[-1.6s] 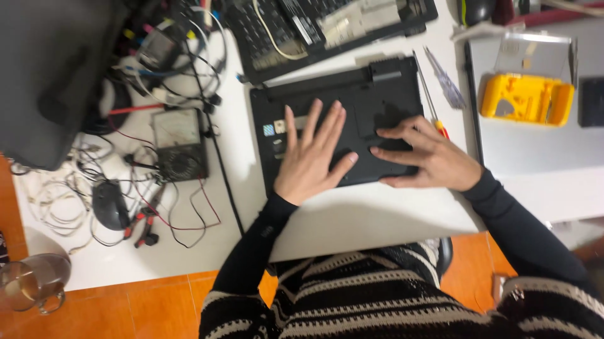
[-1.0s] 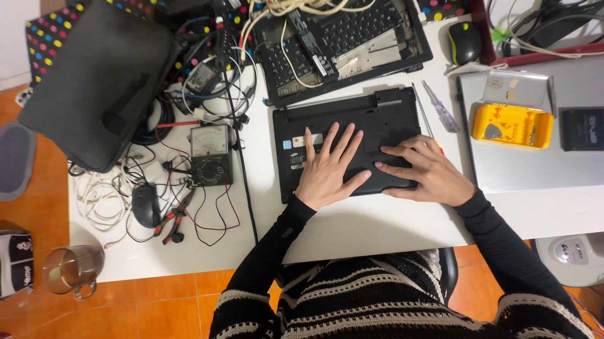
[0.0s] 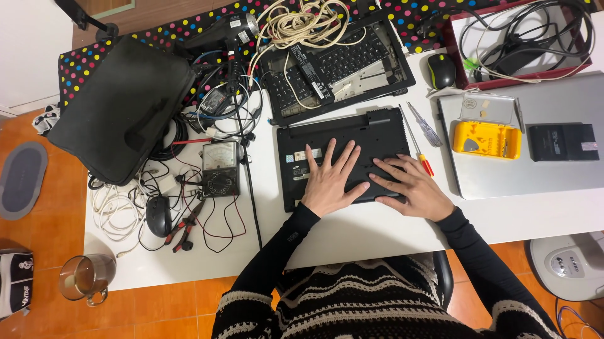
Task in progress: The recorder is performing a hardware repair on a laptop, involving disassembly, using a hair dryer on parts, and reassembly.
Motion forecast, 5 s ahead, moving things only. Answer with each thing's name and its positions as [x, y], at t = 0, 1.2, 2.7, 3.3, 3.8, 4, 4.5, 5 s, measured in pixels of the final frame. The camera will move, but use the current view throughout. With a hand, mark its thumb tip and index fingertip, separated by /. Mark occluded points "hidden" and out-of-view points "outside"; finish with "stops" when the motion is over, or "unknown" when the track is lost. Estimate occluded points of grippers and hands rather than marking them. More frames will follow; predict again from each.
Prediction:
left hand: [366, 186]/[355, 147] [364, 188]/[351, 148] [358, 199]/[353, 156] [364, 197]/[350, 151] [363, 201]/[353, 161] [362, 203]/[356, 163] [364, 203]/[361, 167] [380, 191]/[367, 151]
right hand: [378, 203]/[370, 178] [376, 203]/[370, 178] [375, 202]/[384, 160] [396, 192]/[413, 170] [391, 195]/[411, 170] [390, 197]/[415, 169] [393, 196]/[413, 169] [384, 197]/[415, 163]

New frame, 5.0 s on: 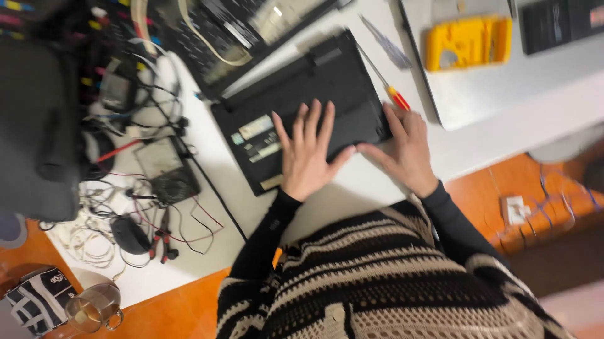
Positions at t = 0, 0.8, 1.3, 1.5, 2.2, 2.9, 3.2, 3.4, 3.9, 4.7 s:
left hand: [352, 149]/[327, 104] [350, 160]/[332, 115] [353, 166]/[333, 117] [354, 167]/[332, 118] [355, 165]/[330, 120] [354, 165]/[334, 121] [356, 163]/[338, 120] [360, 161]/[341, 115] [358, 157]/[343, 113] [360, 153]/[342, 111]
right hand: [358, 152]/[387, 104] [361, 150]/[384, 116] [369, 144]/[382, 118] [373, 141]/[382, 118] [355, 135]/[352, 109] [357, 139]/[356, 114] [359, 139]/[356, 114] [357, 138]/[354, 112] [359, 139]/[357, 112] [370, 137]/[380, 113]

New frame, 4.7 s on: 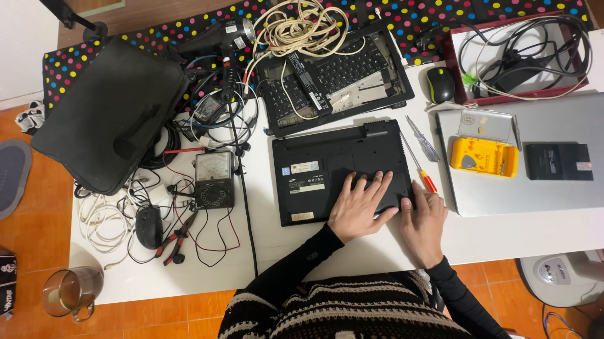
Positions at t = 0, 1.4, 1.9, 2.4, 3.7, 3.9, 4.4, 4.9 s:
left hand: [394, 209]/[387, 171] [393, 208]/[389, 172] [389, 206]/[386, 173] [341, 210]/[339, 199] [365, 205]/[355, 168] [352, 188]/[338, 155] [348, 178]/[335, 148] [347, 178]/[336, 146]
right hand: [402, 200]/[413, 183] [403, 198]/[408, 174] [404, 199]/[414, 176] [402, 198]/[410, 183] [373, 203]/[375, 177] [370, 195]/[374, 171] [348, 169]/[341, 149] [351, 163]/[345, 150]

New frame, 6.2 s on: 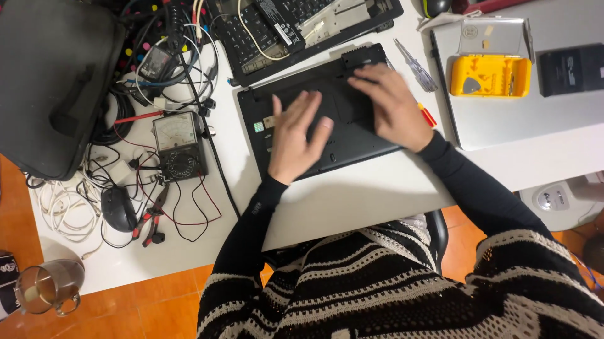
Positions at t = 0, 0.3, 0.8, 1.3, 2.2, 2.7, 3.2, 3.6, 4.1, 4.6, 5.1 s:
black laptop battery: [280, 22] [280, 22] [280, 22] [280, 22] [280, 22] [268, 16] outside [337, 63] [339, 76] [325, 81] [194, 112]
left hand: [327, 125]/[317, 98] [237, 91]/[243, 72] [220, 97]/[212, 74] [210, 96]/[218, 71] [199, 111]/[215, 82] [204, 113]/[216, 86] [206, 114]/[218, 88] [221, 110]/[224, 87] [248, 108]/[240, 88] [269, 108]/[257, 84] [171, 122]/[209, 107]
right hand: [376, 103]/[351, 84] [399, 80]/[379, 62] [392, 74]/[377, 53] [412, 59]/[400, 39] [339, 69]/[339, 44] [256, 31]/[279, 5] [268, 4]/[288, 15] [350, 47]/[323, 55] [352, 61]/[331, 70] [330, 68]/[315, 73] [172, 57]/[172, 46]

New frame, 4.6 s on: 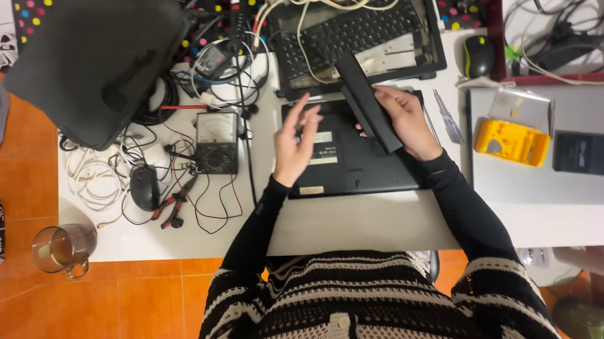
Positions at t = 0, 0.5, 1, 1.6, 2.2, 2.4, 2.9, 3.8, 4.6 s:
black laptop battery: [368, 103] [241, 106] [222, 123] [218, 115] [220, 121] [220, 122] [251, 123] [260, 124] [226, 123]
black hair dryer: outside outside outside outside [315, 108] [314, 121] [343, 88] [353, 91] [363, 81]
left hand: [313, 116]/[304, 93] [217, 111]/[253, 104] [191, 126]/[222, 107] [193, 115]/[201, 93] [196, 128]/[212, 105] [198, 129]/[211, 104] [227, 123]/[249, 106] [251, 122]/[255, 104] [201, 127]/[218, 104]
right hand: [377, 91]/[361, 94] [237, 53]/[237, 44] [233, 8]/[252, 12] [290, 54]/[303, 26] [337, 146]/[350, 121] [337, 157]/[344, 127] [349, 131]/[369, 100] [352, 137]/[373, 104] [367, 131]/[388, 108]

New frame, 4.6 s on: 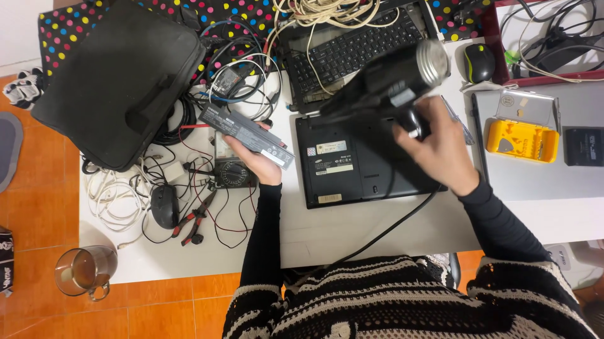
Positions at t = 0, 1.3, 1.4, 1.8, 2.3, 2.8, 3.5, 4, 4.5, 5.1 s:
black laptop battery: [246, 136] [203, 164] [196, 184] [206, 215] [254, 150] [343, 115] [356, 108] [339, 90] [351, 95] [349, 104]
black hair dryer: [389, 83] [268, 7] [257, 3] outside [250, 3] [259, 13] stops
left hand: [225, 139]/[240, 117] [175, 176]/[191, 135] [170, 196]/[190, 156] [176, 225]/[189, 190] [223, 146]/[255, 125] [330, 99]/[335, 79] [327, 83]/[335, 82] [291, 84]/[292, 79] [314, 102]/[304, 86] [318, 108]/[314, 103]
right hand: [393, 134]/[412, 109] [290, 40]/[301, 30] [271, 24]/[282, 19] [247, 9]/[260, 11] [276, 39]/[268, 28] [369, 98]/[359, 76] [359, 108]/[344, 88] [369, 84]/[363, 62] [383, 88]/[382, 72] [378, 101]/[379, 81]

